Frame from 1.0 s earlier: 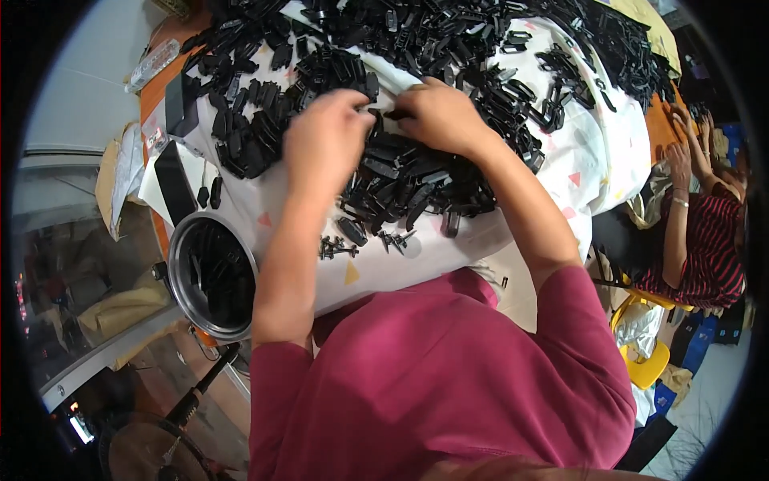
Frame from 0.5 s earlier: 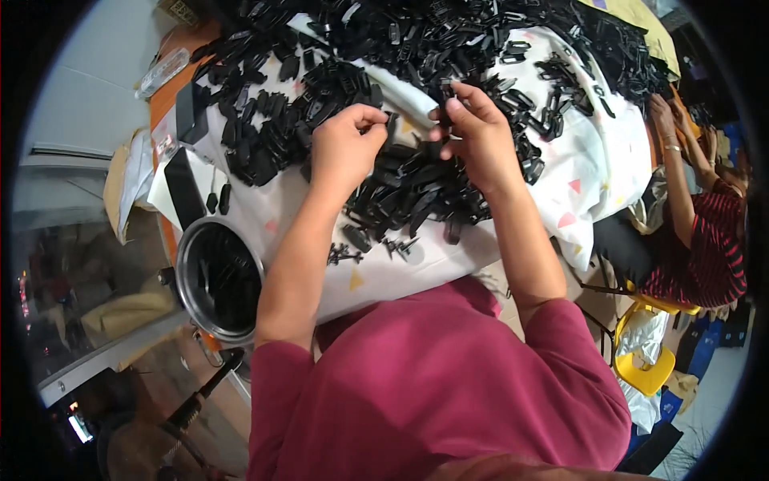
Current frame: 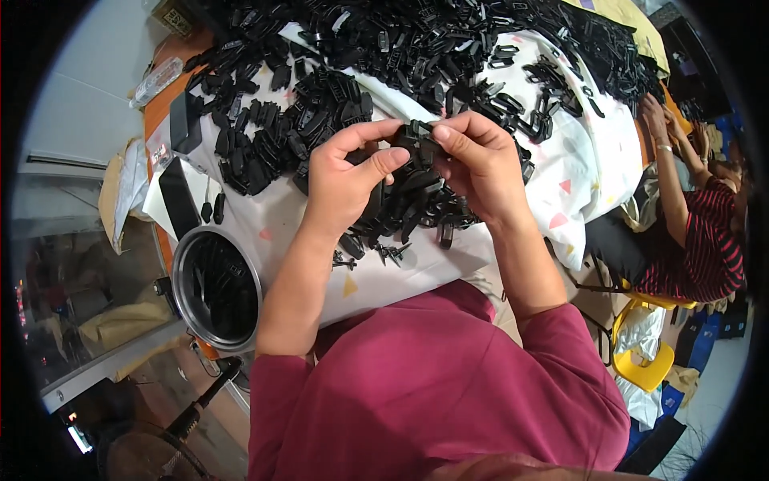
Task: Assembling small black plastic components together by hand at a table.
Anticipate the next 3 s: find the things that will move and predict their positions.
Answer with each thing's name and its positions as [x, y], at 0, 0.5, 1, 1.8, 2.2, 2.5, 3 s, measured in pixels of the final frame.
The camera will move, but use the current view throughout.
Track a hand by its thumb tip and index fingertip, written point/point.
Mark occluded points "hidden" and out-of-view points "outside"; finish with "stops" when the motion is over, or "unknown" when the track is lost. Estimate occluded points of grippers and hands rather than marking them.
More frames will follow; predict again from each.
black plastic clip cover: [405, 142] [422, 151] [401, 161] hidden hidden hidden hidden
black plastic slotted clip frame: [424, 142] [435, 155] [411, 162] hidden hidden hidden hidden
black plastic slotted clip frame: hidden hidden hidden hidden [413, 104] [410, 122] [432, 132]
left hand: [405, 155]/[398, 125] [410, 160]/[404, 133] [383, 164]/[394, 151] [350, 125]/[349, 109] [377, 115]/[383, 105] [396, 147]/[387, 124] [401, 144]/[385, 116]
right hand: [445, 126]/[438, 131] [447, 141]/[451, 148] [408, 176]/[410, 161] [458, 104]/[457, 101] [421, 109]/[424, 94] [419, 130]/[420, 111] [435, 143]/[428, 106]

